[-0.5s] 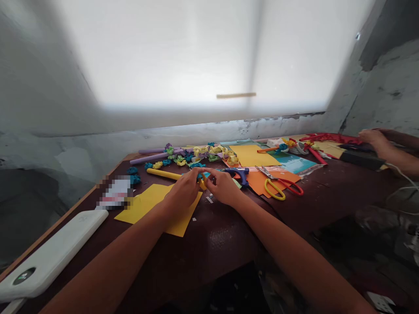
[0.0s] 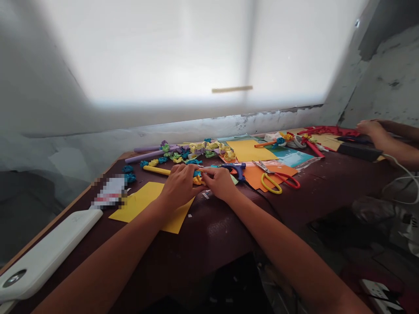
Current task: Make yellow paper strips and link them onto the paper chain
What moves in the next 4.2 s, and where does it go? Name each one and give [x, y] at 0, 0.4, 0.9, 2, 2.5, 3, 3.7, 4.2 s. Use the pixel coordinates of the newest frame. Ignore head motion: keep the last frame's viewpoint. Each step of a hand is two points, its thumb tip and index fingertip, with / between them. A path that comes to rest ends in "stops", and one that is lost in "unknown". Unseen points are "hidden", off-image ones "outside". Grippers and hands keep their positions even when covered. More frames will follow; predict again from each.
yellow paper tube with linked loops: [168, 173] [168, 173] [168, 173] [168, 173] [169, 174] [164, 172] [180, 174] [180, 176]
left hand: [205, 184]/[198, 171] [204, 182]/[201, 177] [201, 180]/[199, 176] [200, 175]/[195, 173] [202, 178]/[199, 173] [193, 177]/[192, 169] [181, 178]/[179, 170] [179, 177]/[176, 170]
right hand: [202, 174]/[196, 170] [206, 172]/[199, 167] [206, 171]/[203, 168] [206, 173]/[200, 167] [203, 174]/[199, 172] [210, 171]/[206, 168] [232, 180]/[230, 169] [242, 191]/[237, 183]

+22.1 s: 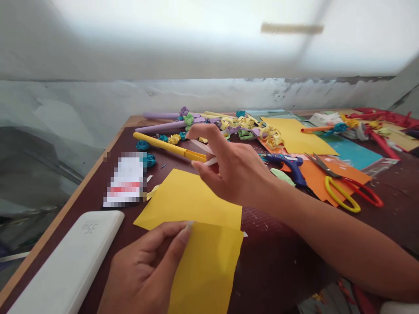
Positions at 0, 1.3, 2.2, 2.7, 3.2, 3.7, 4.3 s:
thin roll of double-sided tape: [212, 161] [192, 203] stops
small yellow paper piece: [204, 266] outside outside outside outside outside outside
left hand: [198, 232]/[192, 229] [208, 257]/[203, 247] outside outside outside outside outside
right hand: [201, 164]/[188, 134] [205, 263]/[195, 257] outside unknown

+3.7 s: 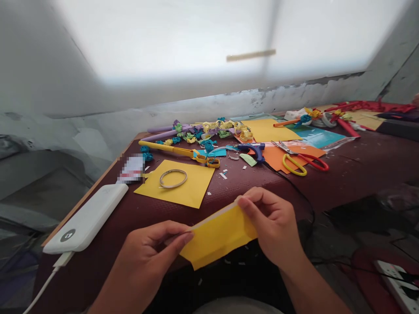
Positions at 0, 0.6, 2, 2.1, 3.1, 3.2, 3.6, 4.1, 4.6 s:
small yellow paper piece: [218, 235] [209, 241] [212, 269] [213, 272] [211, 281] [216, 284] [217, 296] [218, 297] [219, 300]
left hand: [199, 231]/[196, 232] [185, 222]/[183, 224] [212, 262]/[220, 248] [210, 260]/[220, 247] [214, 255]/[210, 243] [215, 258]/[210, 243] [212, 255]/[218, 243] [214, 256]/[216, 246] [213, 257]/[213, 247]
right hand: [236, 199]/[240, 210] [248, 211]/[249, 211] [211, 248]/[205, 248] [210, 248]/[205, 248] [211, 246]/[204, 244] [211, 244]/[203, 242] [215, 247]/[206, 240] [216, 248]/[204, 241] [213, 252]/[204, 247]

